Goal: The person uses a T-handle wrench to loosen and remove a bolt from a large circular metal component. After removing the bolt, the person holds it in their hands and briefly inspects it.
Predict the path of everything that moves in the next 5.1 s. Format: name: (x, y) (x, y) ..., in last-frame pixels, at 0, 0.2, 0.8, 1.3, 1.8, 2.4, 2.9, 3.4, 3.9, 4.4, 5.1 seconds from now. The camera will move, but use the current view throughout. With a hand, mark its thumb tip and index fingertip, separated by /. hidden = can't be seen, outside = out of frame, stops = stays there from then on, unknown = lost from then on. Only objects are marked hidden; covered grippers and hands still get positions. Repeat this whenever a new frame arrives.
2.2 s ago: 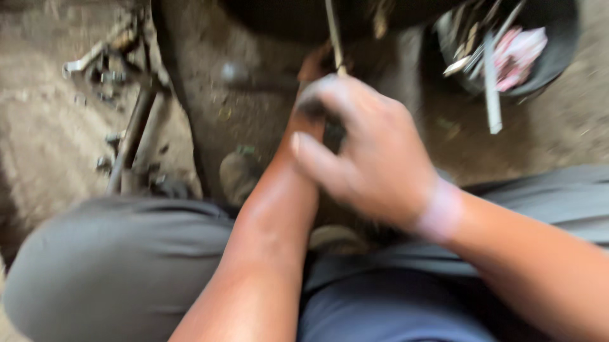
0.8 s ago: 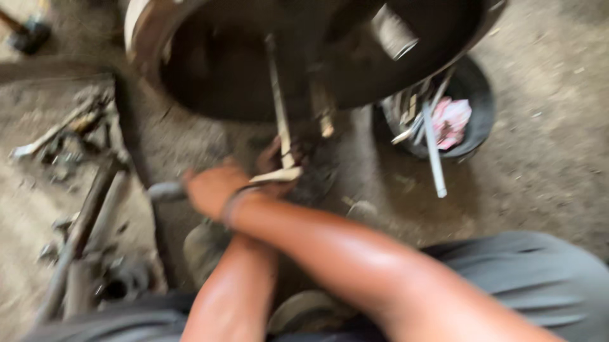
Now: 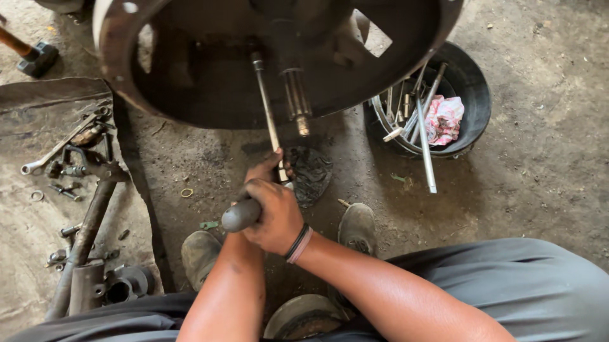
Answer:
ratchet wrench with dark grip and long socket extension: (284, 177) (281, 171) (277, 176) (280, 180) (287, 178) (279, 186) (287, 174) (272, 143) (279, 171) (294, 166) (276, 181)
left hand: (277, 153)/(280, 158) (275, 152)/(277, 157) (272, 145)/(271, 147) (276, 146)/(267, 145) (278, 138)/(270, 139) (267, 152)/(283, 159) (271, 138)/(280, 141) (273, 147)/(283, 152) (268, 142)/(271, 143) (286, 143)/(277, 146) (255, 151)/(268, 153)
right hand: (236, 214)/(244, 201) (239, 202)/(250, 194) (302, 158)/(307, 159) (340, 165)/(332, 172) (389, 139)/(381, 144) (145, 241)/(143, 224) (395, 113)/(389, 115) (235, 192)/(243, 156) (172, 193)/(168, 164) (384, 121)/(380, 120) (133, 243)/(129, 218)

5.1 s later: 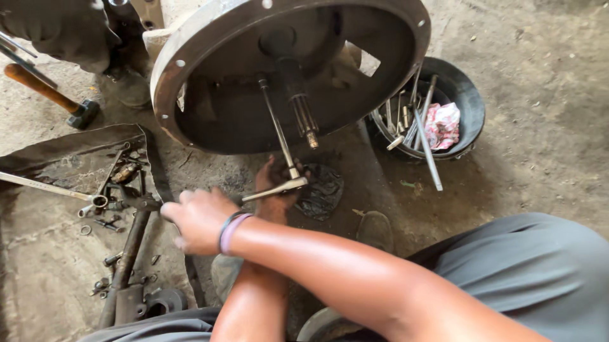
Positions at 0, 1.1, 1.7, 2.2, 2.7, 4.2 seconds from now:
ratchet wrench with dark grip and long socket extension: (295, 181) (321, 157) (308, 170) (308, 172) (299, 177) (311, 180)
left hand: (274, 160)/(285, 160) (335, 160)/(338, 165) (302, 149)/(300, 157) (300, 144)/(294, 156) (293, 144)/(294, 151) (300, 150)/(299, 155)
right hand: (180, 234)/(175, 213) (243, 216)/(247, 213) (325, 156)/(331, 148) (385, 143)/(379, 148) (393, 119)/(387, 119) (404, 134)/(400, 137)

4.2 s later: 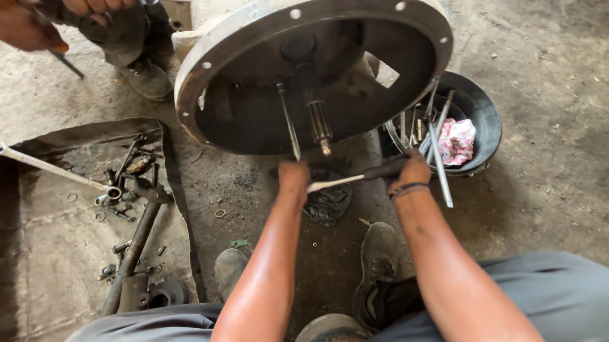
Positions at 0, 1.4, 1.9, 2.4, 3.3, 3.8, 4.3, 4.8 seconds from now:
ratchet wrench with dark grip and long socket extension: (315, 186) (311, 184) (302, 164) (318, 191) (320, 186) (311, 190) (316, 194) (311, 195)
left hand: (306, 156)/(305, 161) (300, 160)/(304, 161) (307, 162)/(311, 168) (304, 159)/(311, 165) (309, 163)/(319, 167) (301, 157)/(309, 164) (305, 159)/(310, 163) (291, 169)/(307, 171)
right hand: (410, 145)/(406, 147) (412, 126)/(402, 130) (299, 188)/(300, 191) (203, 231)/(207, 222) (260, 224)/(267, 218) (232, 225)/(235, 202) (378, 159)/(370, 160) (202, 217)/(208, 215)

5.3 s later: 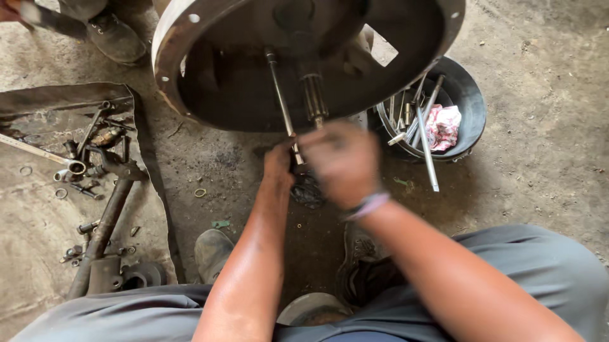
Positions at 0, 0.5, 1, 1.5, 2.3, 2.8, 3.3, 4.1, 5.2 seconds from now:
ratchet wrench with dark grip and long socket extension: (299, 158) (309, 171) (300, 175) (291, 142) (308, 177) (293, 145) (301, 173) (305, 171) (308, 174)
left hand: (290, 134)/(297, 139) (298, 141)/(294, 154) (289, 148)/(300, 153) (290, 144)/(295, 150) (295, 147)/(300, 150) (286, 141)/(293, 144) (293, 145)/(290, 147) (292, 143)/(297, 147) (290, 145)/(302, 149)
right hand: (313, 144)/(310, 144) (391, 140)/(387, 142) (192, 202)/(202, 199) (256, 177)/(263, 182) (206, 207)/(217, 206) (262, 181)/(266, 174) (381, 140)/(378, 142) (194, 215)/(192, 193) (183, 228)/(191, 209)

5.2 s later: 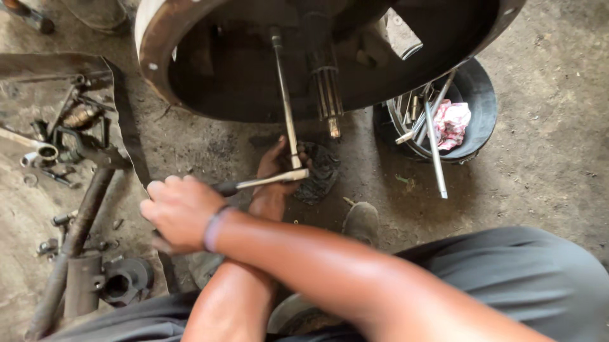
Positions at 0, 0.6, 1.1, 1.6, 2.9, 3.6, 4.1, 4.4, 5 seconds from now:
ratchet wrench with dark grip and long socket extension: (296, 174) (297, 173) (295, 149) (299, 172) (296, 175) (294, 175) (280, 181) (281, 184) (293, 128)
left hand: (277, 137)/(290, 142) (283, 136)/(287, 136) (301, 144)/(301, 149) (286, 136)/(296, 143) (266, 143)/(287, 153) (317, 186)/(302, 187) (187, 172)/(184, 183) (215, 177)/(208, 187) (347, 172)/(327, 175)
right hand: (150, 239)/(158, 217) (399, 142)/(386, 143) (271, 197)/(278, 201) (167, 224)/(170, 201) (245, 193)/(247, 177) (283, 153)/(275, 150) (279, 160)/(274, 158) (284, 166)/(289, 167) (291, 144)/(282, 143)

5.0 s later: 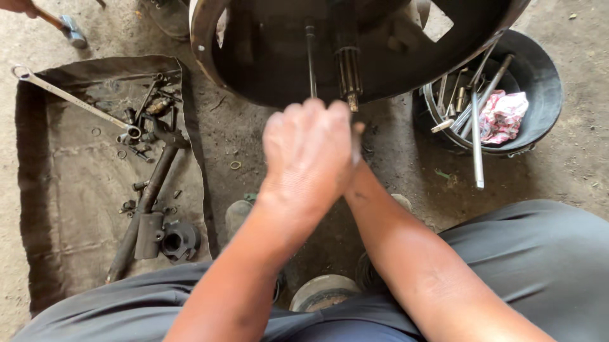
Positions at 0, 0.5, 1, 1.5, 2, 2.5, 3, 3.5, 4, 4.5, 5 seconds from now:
ratchet wrench with dark grip and long socket extension: (313, 93) (318, 153) (328, 153) (331, 135) (321, 153) (318, 140) (321, 149) (318, 162) (318, 148) (315, 156) (314, 169)
left hand: (345, 122)/(327, 125) (217, 137)/(224, 149) (232, 154)/(241, 160) (295, 108)/(291, 115) (251, 150)/(260, 162) (241, 105)/(242, 108) (248, 128)/(250, 134) (250, 155)/(257, 171) (246, 124)/(251, 140) (219, 143)/(226, 154) (259, 165)/(268, 174)
right hand: (319, 118)/(311, 117) (319, 129)/(320, 133) (322, 127)/(321, 130) (328, 122)/(322, 122) (318, 135)/(321, 135) (316, 120)/(312, 120) (318, 127)/(315, 128) (317, 142)/(323, 139) (313, 126)/(308, 129) (313, 133)/(317, 137) (317, 142)/(324, 145)

